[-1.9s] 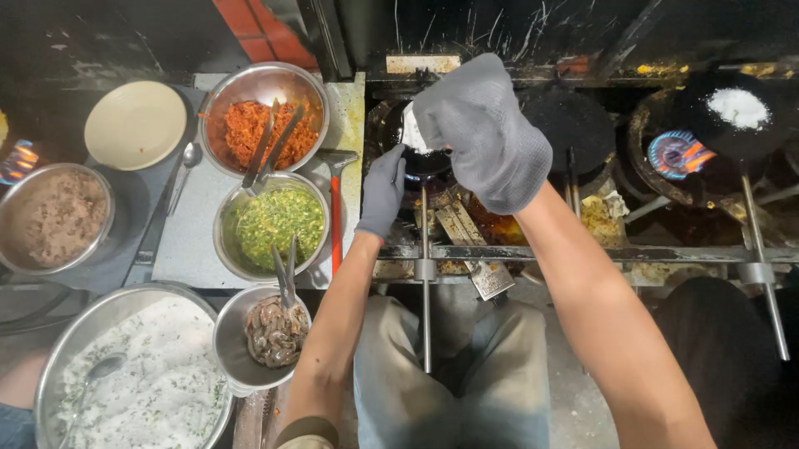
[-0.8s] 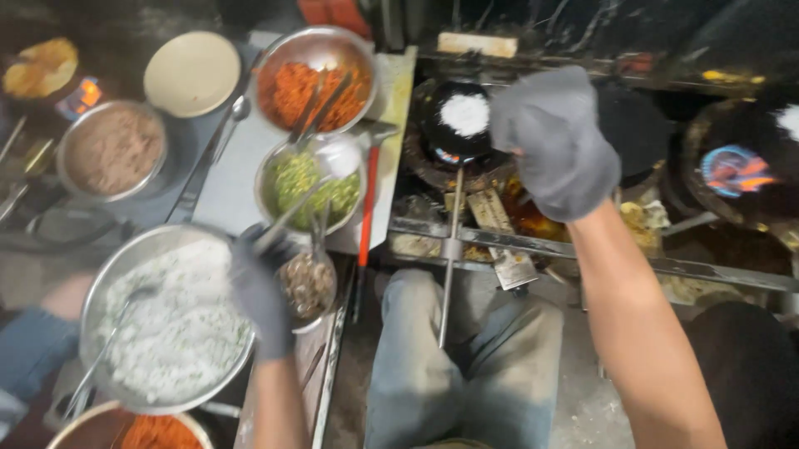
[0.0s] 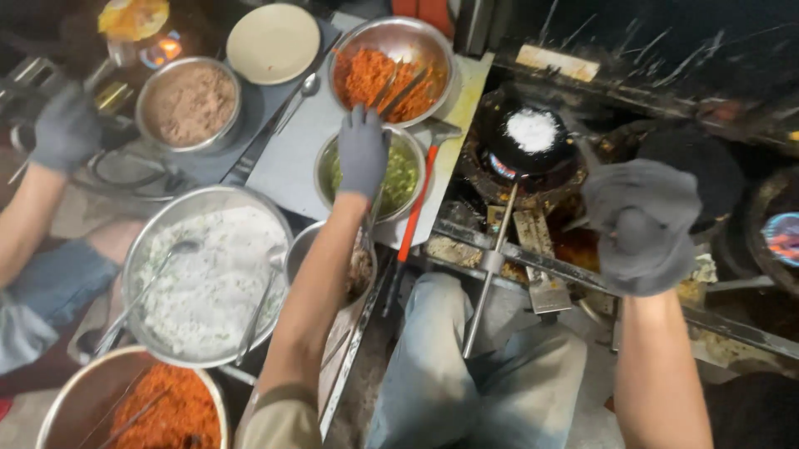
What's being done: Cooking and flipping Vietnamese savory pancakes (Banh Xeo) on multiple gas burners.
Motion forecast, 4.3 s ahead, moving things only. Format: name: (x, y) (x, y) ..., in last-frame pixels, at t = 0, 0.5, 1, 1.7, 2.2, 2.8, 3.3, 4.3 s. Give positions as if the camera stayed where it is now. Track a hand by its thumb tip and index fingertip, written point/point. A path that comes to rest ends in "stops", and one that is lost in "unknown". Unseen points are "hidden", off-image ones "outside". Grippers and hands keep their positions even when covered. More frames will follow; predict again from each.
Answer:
metal tongs: (392, 92) (340, 76) (354, 70) (358, 91) (376, 104) (518, 134) (530, 138) (411, 108)
black long-handled iron pancake press: (562, 131) (576, 91) (578, 83) (599, 94) (612, 91) (630, 94) (635, 90) (575, 136)
pinch of orange shredded topping: hidden hidden hidden hidden (408, 66) (546, 107) (546, 118) hidden
left hand: (386, 133)/(372, 115) (339, 104)/(330, 106) (349, 91)/(341, 94) (344, 115)/(343, 112) (359, 129)/(356, 120) (495, 168)/(487, 159) (509, 172)/(499, 160) (411, 138)/(401, 121)
right hand: (626, 204)/(604, 225) (617, 188)/(612, 219) (637, 196)/(618, 234) (650, 201)/(636, 231) (669, 191)/(642, 221) (652, 124)/(668, 159) (621, 132)/(657, 153) (523, 324)/(537, 327)

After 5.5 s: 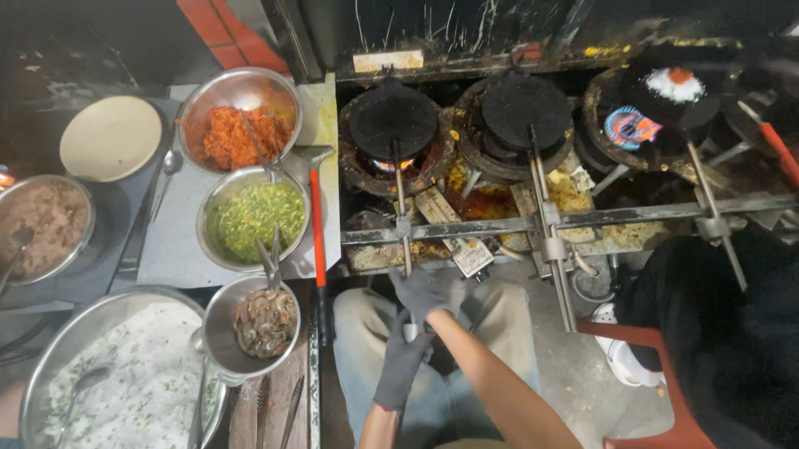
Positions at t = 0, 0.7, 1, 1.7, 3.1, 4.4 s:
metal locking ring: (409, 332) (410, 255) (410, 247) stops
left hand: (426, 328)/(417, 309) (426, 302)/(422, 301) (414, 303)/(423, 304) (420, 310)/(417, 300) (429, 307)/(418, 295) (429, 306)/(418, 298)
right hand: (399, 266)/(413, 278) (393, 262)/(401, 274) (392, 272)/(404, 286) (395, 274)/(397, 275) (395, 267)/(412, 273) (401, 267)/(405, 278)

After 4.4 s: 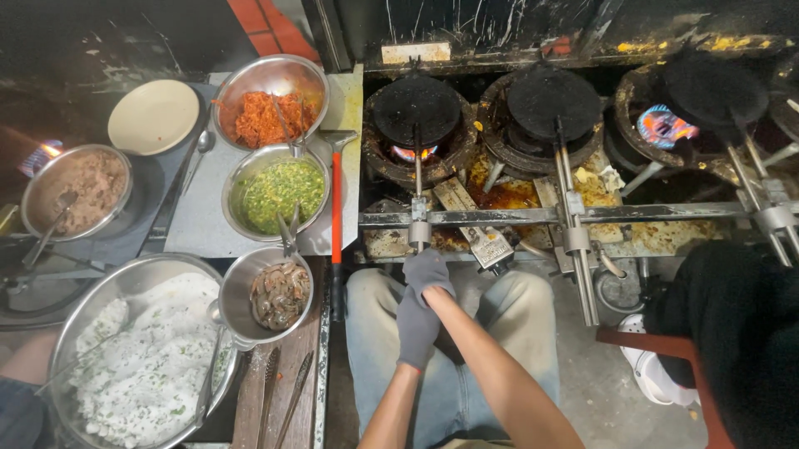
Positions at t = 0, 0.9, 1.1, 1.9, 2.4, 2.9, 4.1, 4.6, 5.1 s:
right hand: (411, 255)/(414, 267) (429, 221)/(420, 214) (425, 222)/(416, 214) (414, 254)/(441, 231) (414, 248)/(434, 238) (415, 251)/(437, 234) (413, 250)/(432, 244) stops

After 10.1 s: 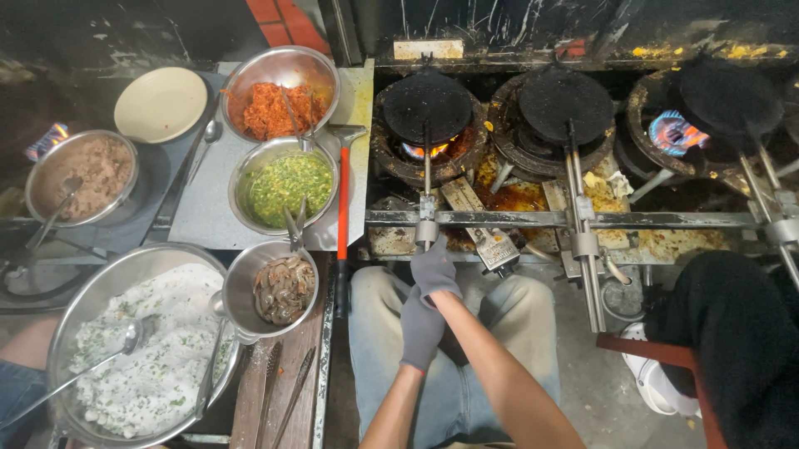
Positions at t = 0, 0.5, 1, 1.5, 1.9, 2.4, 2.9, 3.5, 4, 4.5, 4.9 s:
black long-handled iron pancake press: (427, 122) (425, 122) (426, 121) (427, 122) (428, 127) (426, 127) (423, 121) (420, 117) (415, 119) (420, 75) (418, 68)
red-handled metal spatula: (343, 210) (343, 210) (343, 210) (343, 210) (343, 210) (343, 210) (343, 210) (342, 208) (355, 222) (395, 215) (379, 184)
metal locking ring: (427, 231) (427, 231) hidden hidden hidden (426, 274) (424, 340) hidden hidden hidden hidden
left hand: (441, 292)/(433, 284) (443, 290)/(429, 277) (437, 282)/(431, 278) (436, 286)/(435, 290) (439, 288)/(436, 297) (444, 274)/(417, 262) (437, 332)/(414, 307) (346, 275)/(330, 264) (357, 294)/(344, 270) (385, 283)/(382, 256) (356, 226)/(359, 207)
right hand: (419, 247)/(438, 239) (412, 242)/(439, 238) (412, 217)/(414, 232) (414, 219)/(419, 234) (417, 224)/(418, 238) (411, 233)/(422, 249) (420, 241)/(422, 244) (412, 289)/(415, 281) (415, 309)/(425, 313) (424, 158)/(442, 174) (421, 59)/(451, 66)

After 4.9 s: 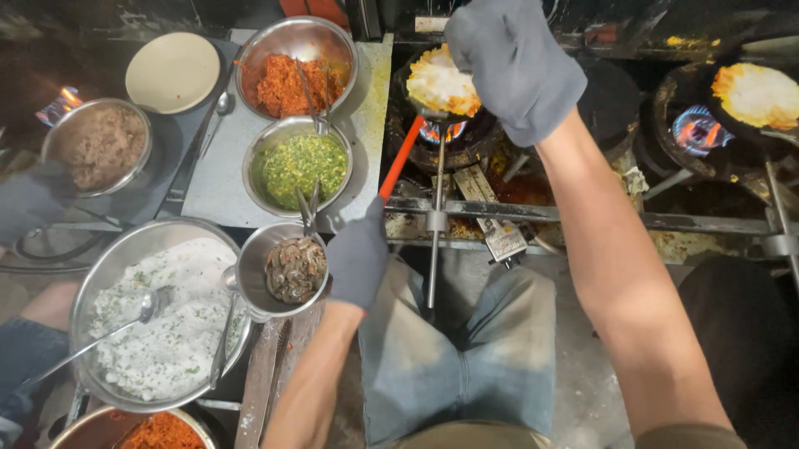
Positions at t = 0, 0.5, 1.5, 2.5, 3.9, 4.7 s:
black long-handled iron pancake press: (449, 56) (440, 73) (425, 93) (434, 83) hidden hidden
red-handled metal spatula: (396, 172) (405, 144) (429, 142) (426, 131) outside outside
small round pancake: (443, 84) (427, 66) (421, 74) (425, 62) outside outside
left hand: (373, 218)/(376, 198) (399, 186)/(394, 166) (423, 157)/(420, 159) (428, 157)/(419, 145) outside outside
right hand: (461, 54)/(493, 65) (442, 36)/(475, 72) (427, 72)/(449, 74) (453, 41)/(449, 48) (415, 306)/(420, 300) (412, 314)/(409, 306)

